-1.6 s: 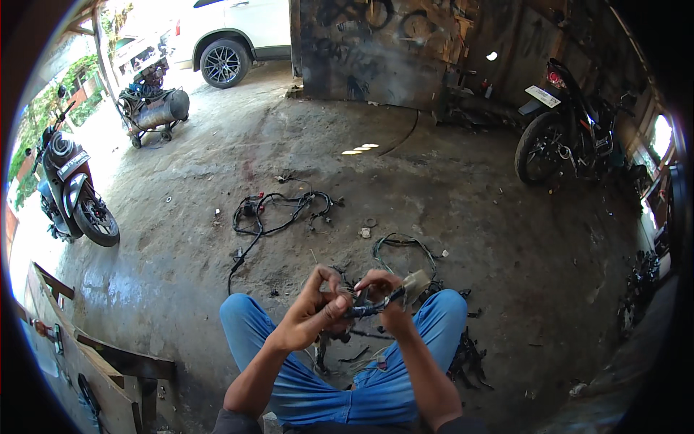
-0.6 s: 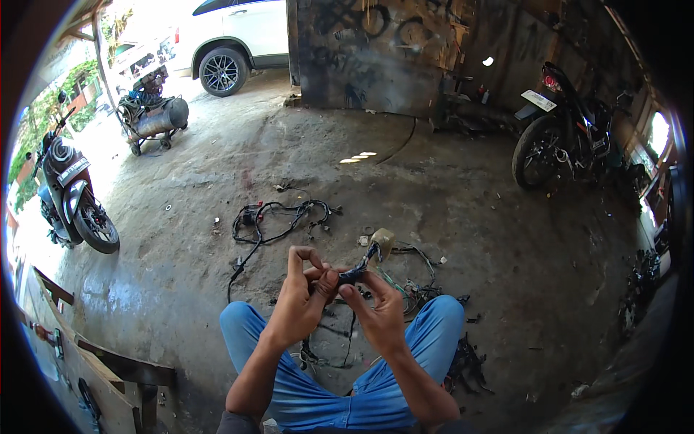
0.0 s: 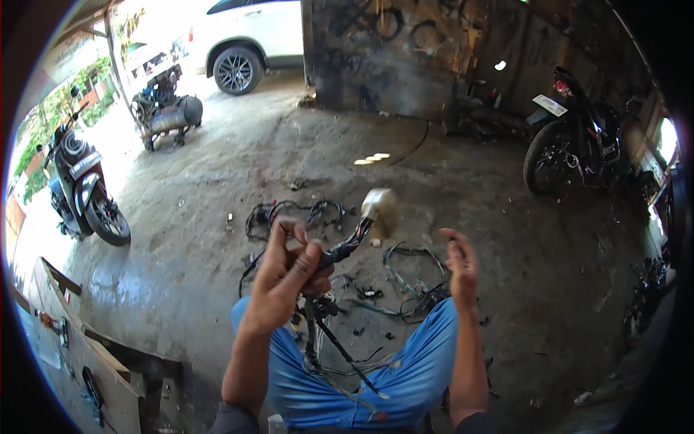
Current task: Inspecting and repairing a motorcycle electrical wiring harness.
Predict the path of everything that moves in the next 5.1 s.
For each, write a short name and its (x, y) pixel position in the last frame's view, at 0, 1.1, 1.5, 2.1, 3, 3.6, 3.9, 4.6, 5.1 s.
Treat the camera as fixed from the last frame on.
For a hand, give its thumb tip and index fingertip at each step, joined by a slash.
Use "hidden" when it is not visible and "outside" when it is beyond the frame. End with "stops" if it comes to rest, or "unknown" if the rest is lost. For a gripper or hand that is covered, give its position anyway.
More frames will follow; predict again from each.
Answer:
wiring harness with yellowish connector cover: (336, 255) (385, 301) (382, 305) (371, 301) (378, 327) (382, 310) (376, 317) (375, 313) (383, 314)
left hand: (312, 250)/(301, 243) (370, 303)/(367, 286) (368, 308)/(364, 292) (366, 297)/(373, 294) (376, 339)/(372, 306) (375, 318)/(352, 306) (369, 320)/(346, 313) (378, 323)/(369, 296) (375, 316)/(360, 305)
right hand: (454, 247)/(446, 238) (462, 383)/(463, 382) (462, 385)/(462, 378) (458, 386)/(459, 383) (392, 338)/(401, 312) (384, 316)/(401, 309) (376, 324)/(396, 312) (386, 319)/(393, 305) (392, 318)/(388, 320)

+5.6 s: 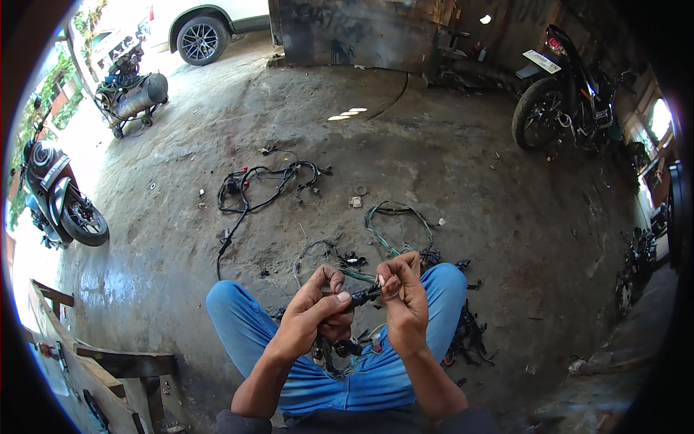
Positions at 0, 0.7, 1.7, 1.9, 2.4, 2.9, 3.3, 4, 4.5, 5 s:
wiring harness with yellowish connector cover: (361, 297) (368, 290) (358, 286) (334, 268) (355, 291) (354, 289) (309, 260) (237, 234) (325, 233) (337, 243)
strip of black electrical tape: hidden hidden hidden (348, 285) (374, 265) (373, 256) (356, 274) hidden hidden hidden
left hand: (346, 293)/(333, 287) (354, 288)/(349, 285) (359, 310)/(356, 296) (337, 275)/(331, 267) (344, 304)/(337, 285) (332, 295)/(334, 285) (290, 242)/(295, 250) (214, 227)/(225, 227) (306, 238)/(318, 228) (318, 246)/(332, 234)
right hand: (385, 273)/(376, 278) (410, 245)/(400, 254) (371, 275)/(365, 275) (353, 290)/(346, 291) (382, 255)/(380, 251) (402, 232)/(397, 232) (400, 290)/(396, 285) (491, 247)/(491, 238) (463, 346)/(464, 337) (459, 349)/(465, 340)

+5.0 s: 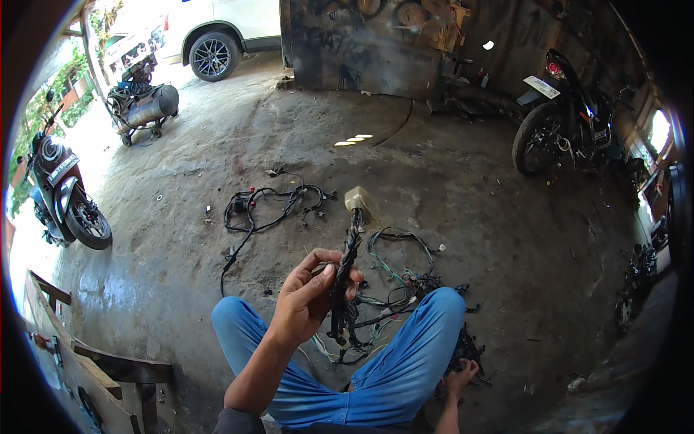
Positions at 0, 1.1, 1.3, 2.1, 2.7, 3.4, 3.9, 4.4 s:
wiring harness with yellowish connector cover: (346, 266) (373, 302) (384, 304) (387, 304) (370, 303) (347, 302) stops
left hand: (328, 268)/(342, 258) (378, 345)/(368, 302) (385, 347)/(371, 313) (380, 348)/(373, 292) (357, 316)/(361, 304) (350, 314)/(346, 304) (344, 302)/(347, 292) (330, 287)/(346, 283)
right hand: (458, 371)/(463, 362) (375, 318)/(371, 309) (387, 312)/(380, 307) (396, 317)/(394, 302) (374, 319)/(375, 308) (361, 323)/(363, 306) (365, 314)/(358, 305) (366, 316)/(358, 309)

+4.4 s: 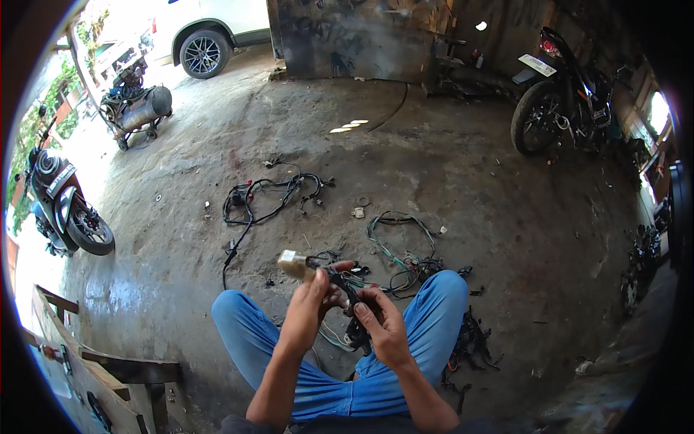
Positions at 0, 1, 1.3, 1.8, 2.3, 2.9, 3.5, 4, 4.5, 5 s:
wiring harness with yellowish connector cover: (343, 286) (348, 286) (346, 288) (343, 289) (344, 286) (344, 290) (345, 277) (354, 304) (362, 289) (356, 288)
left hand: (324, 274)/(341, 270) (335, 267)/(330, 266) (338, 279)/(331, 271) (344, 281)/(339, 273) (333, 261)/(332, 263) (339, 277)/(341, 268) (327, 258)/(343, 245) (343, 271)/(363, 266) (347, 281)/(373, 296) (346, 277)/(362, 292)
right hand: (362, 302)/(355, 295) (340, 324)/(345, 317) (380, 275)/(364, 271) (354, 282)/(339, 289) (338, 327)/(337, 318) (347, 287)/(329, 294) (357, 330)/(355, 326) (361, 271)/(349, 269) (382, 212)/(379, 195) (363, 288)/(348, 274)

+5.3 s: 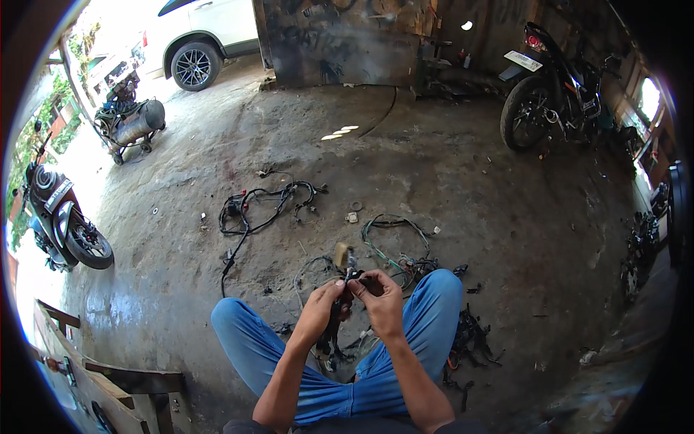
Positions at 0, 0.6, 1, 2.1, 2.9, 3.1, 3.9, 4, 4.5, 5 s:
wiring harness with yellowish connector cover: (347, 289) (372, 283) (321, 267) (305, 283) (340, 274) (356, 279) (328, 291) (314, 289) (323, 279) (336, 292)
left hand: (337, 281)/(349, 292) (369, 294)/(370, 281) (315, 270)/(332, 273) (294, 271)/(326, 283) (342, 282)/(350, 261) (357, 288)/(354, 270) (335, 295)/(341, 290) (316, 294)/(331, 287) (308, 278)/(335, 263) (317, 287)/(353, 276)
right hand: (350, 283)/(354, 280) (471, 262)/(469, 262) (491, 294)/(496, 290) (454, 243)/(445, 237) (482, 330)/(490, 321) (445, 307)/(452, 289) (440, 238)/(434, 238) (465, 238)/(457, 235) (476, 339)/(480, 335) (406, 290)/(431, 238)

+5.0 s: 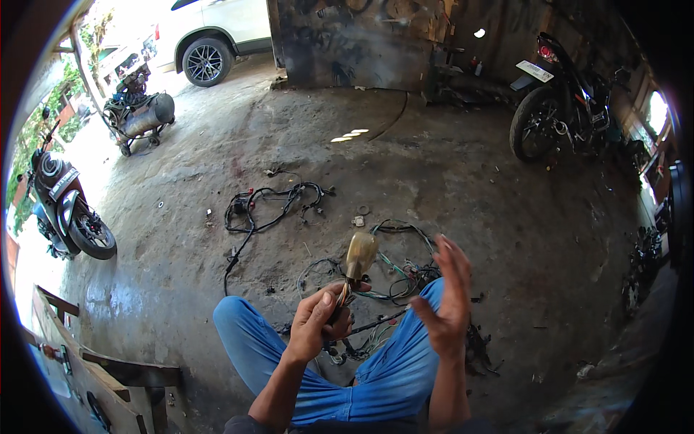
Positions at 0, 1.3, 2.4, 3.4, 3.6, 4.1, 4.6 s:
wiring harness with yellowish connector cover: (343, 297) (324, 284) (359, 289) (364, 280) (360, 277) (370, 276) (361, 283)
left hand: (324, 292)/(360, 282) (306, 289)/(336, 279) (356, 287)/(351, 285) (369, 303)/(352, 284) (373, 301)/(359, 286) (369, 281)/(362, 278) (350, 284)/(355, 281)
right hand: (413, 299)/(441, 248) (404, 255)/(397, 230) (386, 258)/(375, 268) (395, 229)/(383, 251) (386, 237)/(382, 257) (388, 247)/(394, 266) (371, 262)/(379, 269)

